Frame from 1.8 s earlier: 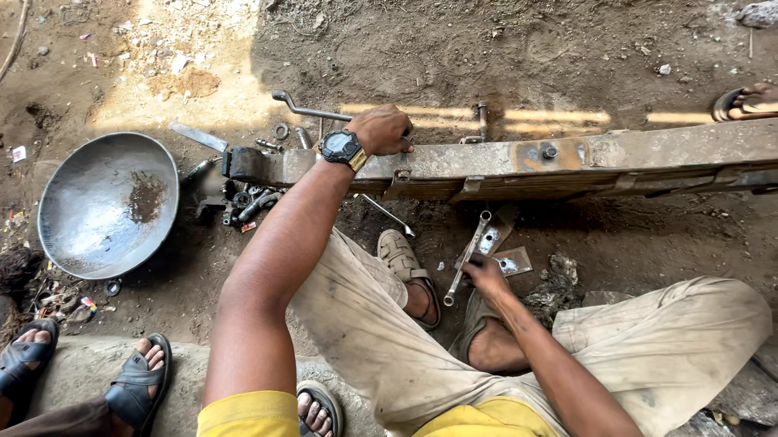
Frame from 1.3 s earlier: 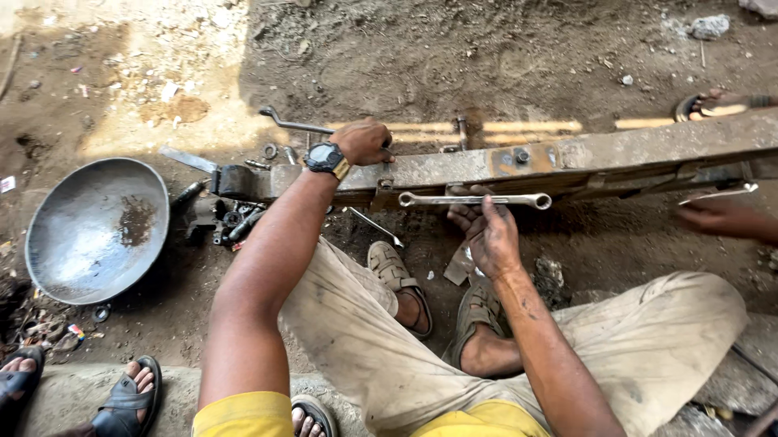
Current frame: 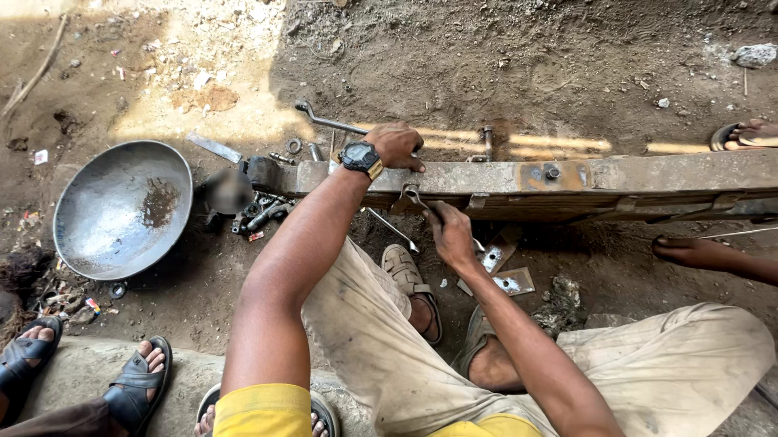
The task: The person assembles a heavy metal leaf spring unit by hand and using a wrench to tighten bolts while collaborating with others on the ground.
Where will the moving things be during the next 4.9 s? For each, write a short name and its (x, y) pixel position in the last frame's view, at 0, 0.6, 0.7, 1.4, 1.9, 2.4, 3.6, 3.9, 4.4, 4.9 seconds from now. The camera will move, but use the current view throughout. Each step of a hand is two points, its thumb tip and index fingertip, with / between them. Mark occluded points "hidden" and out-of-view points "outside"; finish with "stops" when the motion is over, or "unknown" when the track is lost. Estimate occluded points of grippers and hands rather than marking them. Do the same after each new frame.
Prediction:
shiny double-ended ring wrench: (442, 221) (449, 211) (450, 212) (456, 217) (454, 212) (457, 214) (395, 180) (404, 172) (469, 206) (470, 205)
left hand: (422, 170)/(403, 159) (422, 168)/(403, 159) (422, 168)/(404, 158) (419, 160)/(397, 153) (418, 164)/(386, 158) (420, 166)/(388, 154) (414, 158)/(401, 147) (407, 154)/(396, 148) (420, 160)/(390, 154) (416, 158)/(389, 150)
right hand: (428, 213)/(429, 208) (431, 209)/(444, 207) (431, 208)/(446, 207) (463, 220)/(468, 223) (462, 217)/(482, 234) (464, 218)/(480, 222) (384, 188)/(400, 187) (386, 173)/(408, 182) (508, 193)/(485, 200) (506, 201)/(490, 204)

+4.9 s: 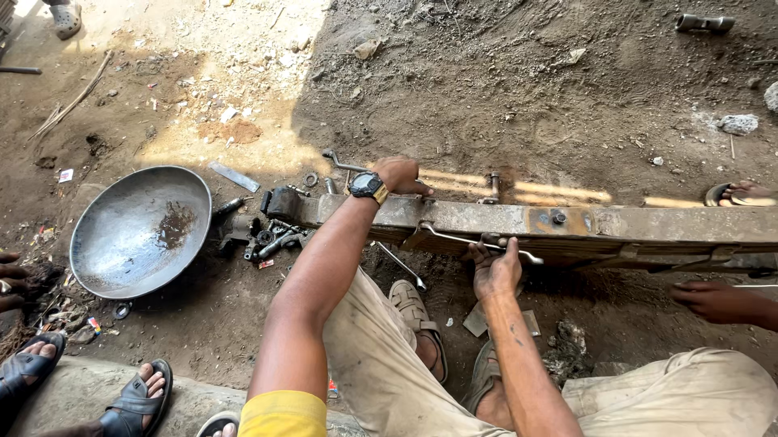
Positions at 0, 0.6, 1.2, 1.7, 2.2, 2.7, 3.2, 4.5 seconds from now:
shiny double-ended ring wrench: (481, 243) (484, 240) (473, 229) (461, 241) (483, 241) (476, 237) hidden (485, 239)
left hand: (432, 195)/(407, 186) (398, 184)/(390, 180) (403, 184)/(383, 177) (398, 183)/(382, 180) (402, 182)/(380, 182) (401, 184)/(377, 184) (400, 181)/(381, 182) (389, 179)/(389, 176)
right hand: (516, 242)/(501, 243) (534, 232)/(513, 234) (521, 205)/(510, 226) (517, 210)/(491, 230) (548, 237)/(538, 251) (547, 228)/(539, 245) (419, 204)/(411, 210) (552, 234)/(545, 247)

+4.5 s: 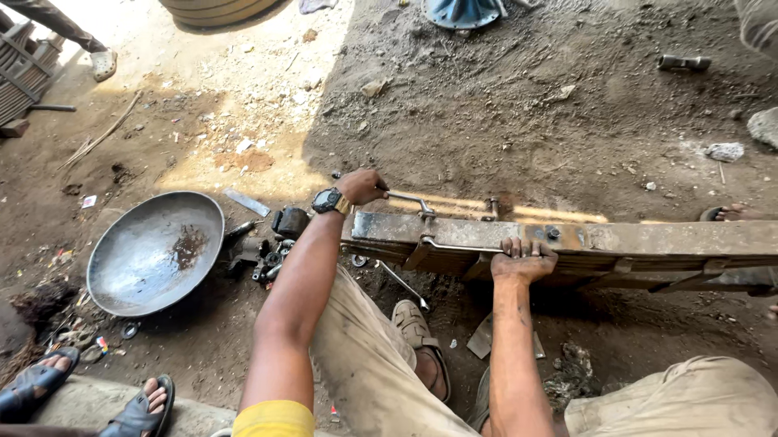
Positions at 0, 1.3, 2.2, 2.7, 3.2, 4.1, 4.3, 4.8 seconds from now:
shiny double-ended ring wrench: (480, 250) (375, 242) (373, 242) (379, 257) (468, 260) (479, 251) stops
dark offset ring wrench: (381, 192) (313, 133) (317, 153) (310, 160) (314, 162) (383, 188) (381, 191) (380, 196)
left hand: (388, 195)/(389, 192) (306, 146)/(301, 148) (306, 165)/(303, 168) (307, 165)/(306, 170) (313, 167)/(309, 170) (371, 185)/(385, 189) (372, 189)/(386, 192) (366, 192)/(380, 197)
right hand: (544, 244)/(538, 257) (322, 266)/(326, 256) (347, 231)/(332, 239) (351, 253)/(339, 270) (493, 273)/(506, 277) (513, 245)/(524, 244) (512, 247)/(520, 252) (516, 245)/(522, 252)

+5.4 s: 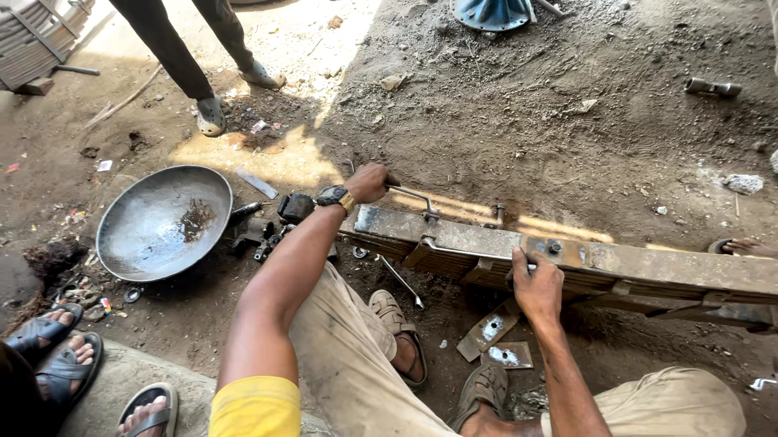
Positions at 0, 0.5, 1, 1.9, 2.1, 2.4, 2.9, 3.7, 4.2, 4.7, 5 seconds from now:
shiny double-ended ring wrench: (479, 255) (478, 256) (477, 251) (467, 239) (424, 231) (376, 222) (379, 247) (466, 248) (373, 240) (465, 272) (462, 253)
left hand: (379, 184)/(394, 188) (391, 173)/(390, 184) (390, 173)/(385, 180) (382, 177)/(381, 185) (381, 180)/(379, 186) (375, 180)/(381, 181) (373, 183)/(372, 182) (375, 178)/(375, 179) (372, 181)/(373, 182) stops
right hand: (514, 252)/(517, 261) (513, 250)/(517, 258) (510, 244)/(522, 249) (496, 221)/(508, 244) (423, 211)/(433, 241) (362, 199)/(358, 222) (327, 242)/(326, 257) (502, 245)/(505, 265) (324, 220)/(315, 229) (479, 284)/(491, 295) (507, 247)/(499, 275)

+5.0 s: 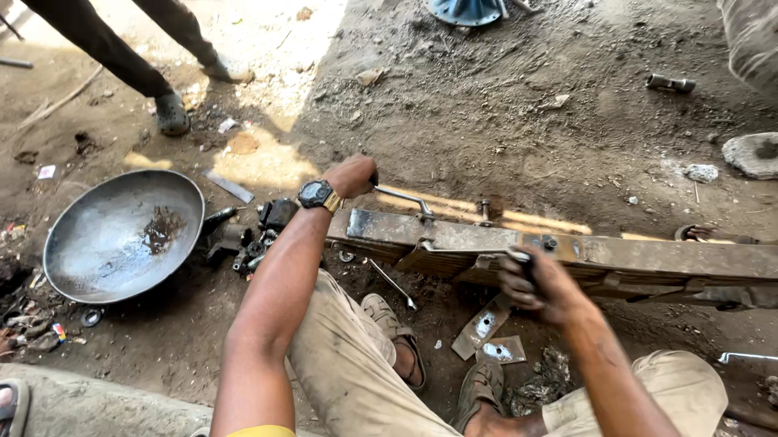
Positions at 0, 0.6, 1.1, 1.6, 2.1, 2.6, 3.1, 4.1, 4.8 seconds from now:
shiny double-ended ring wrench: (474, 251) (401, 262) (485, 263) (375, 254) (470, 266) (404, 244) (388, 266) (479, 256) (477, 253)
right hand: (518, 242)/(513, 270) (377, 274)/(381, 273) (531, 259)/(516, 280) (325, 246)/(320, 256) (488, 282)/(489, 282) (388, 232)/(383, 242) (344, 265)/(342, 279) (522, 261)/(526, 283) (356, 268)/(362, 274)

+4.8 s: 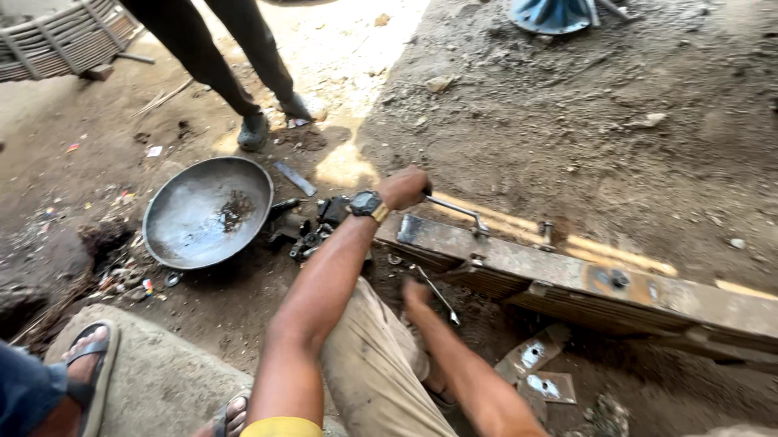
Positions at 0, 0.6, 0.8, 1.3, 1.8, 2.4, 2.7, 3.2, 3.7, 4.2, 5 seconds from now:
shiny double-ended ring wrench: (533, 283) (532, 280) (543, 279) hidden hidden (482, 362) stops
dark offset ring wrench: (436, 200) (441, 201) (452, 202) (469, 207) (468, 206) (449, 204) (448, 202) (447, 206) (456, 201) (507, 191) (503, 182)
small metal nut: hidden hidden hidden hidden hidden (485, 263) (485, 259) (486, 265) (495, 301) hidden hidden
left hand: (424, 197)/(429, 197) (433, 199)/(430, 200) (445, 202)/(443, 200) (463, 208)/(453, 205) (462, 208)/(451, 207) (443, 200)/(436, 202) (442, 202)/(442, 201) (443, 204)/(443, 203) (451, 195)/(442, 197) (522, 195)/(517, 196) (498, 195)/(489, 197)
right hand: (402, 277)/(407, 284) (573, 297)/(564, 292) (560, 275)/(544, 271) unknown

